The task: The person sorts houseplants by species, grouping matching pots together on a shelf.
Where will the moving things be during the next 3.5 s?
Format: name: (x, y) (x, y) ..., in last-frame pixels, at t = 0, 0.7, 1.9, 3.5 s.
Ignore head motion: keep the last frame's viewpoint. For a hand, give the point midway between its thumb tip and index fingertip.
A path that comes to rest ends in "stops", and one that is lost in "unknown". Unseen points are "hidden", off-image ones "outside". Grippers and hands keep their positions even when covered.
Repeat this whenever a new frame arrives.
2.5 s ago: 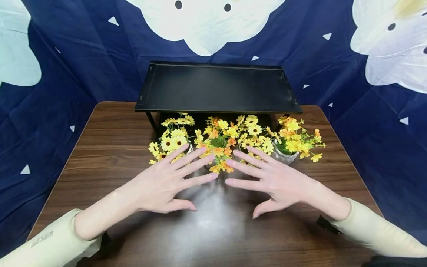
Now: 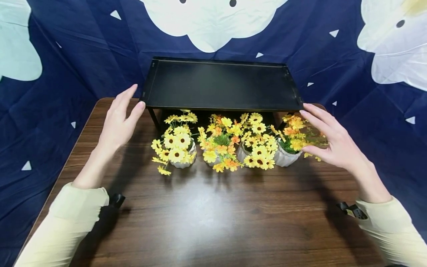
right hand: (298, 131) (313, 124) (320, 129) (293, 148)

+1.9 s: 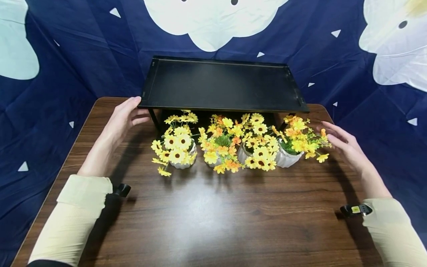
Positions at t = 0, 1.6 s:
right hand: (321, 130) (294, 149)

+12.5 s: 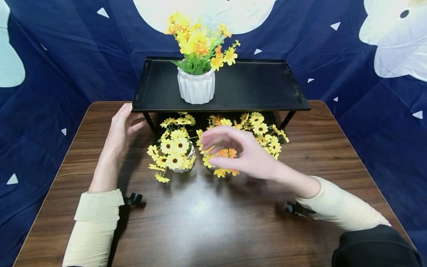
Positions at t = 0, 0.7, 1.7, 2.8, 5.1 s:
right hand: (200, 150) (184, 199) (217, 190) (225, 162) unknown

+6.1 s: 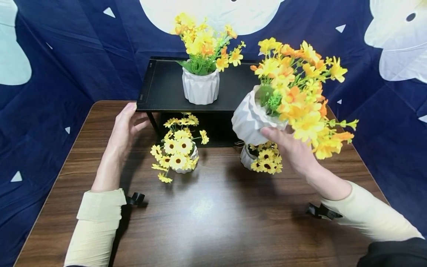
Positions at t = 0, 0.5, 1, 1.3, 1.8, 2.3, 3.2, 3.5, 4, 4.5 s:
white faceted pot with yellow and orange flowers: (265, 109) (284, 75) (275, 63) (272, 61) (268, 64) stops

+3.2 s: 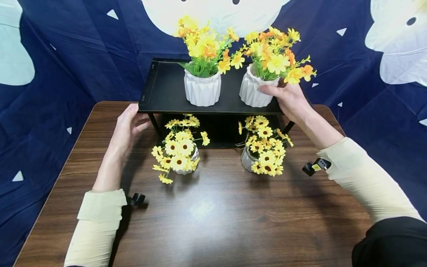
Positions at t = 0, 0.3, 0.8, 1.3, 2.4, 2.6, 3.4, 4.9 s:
right hand: (257, 74) (257, 75) (268, 76) (286, 86) (292, 121) (289, 125) (277, 143) unknown

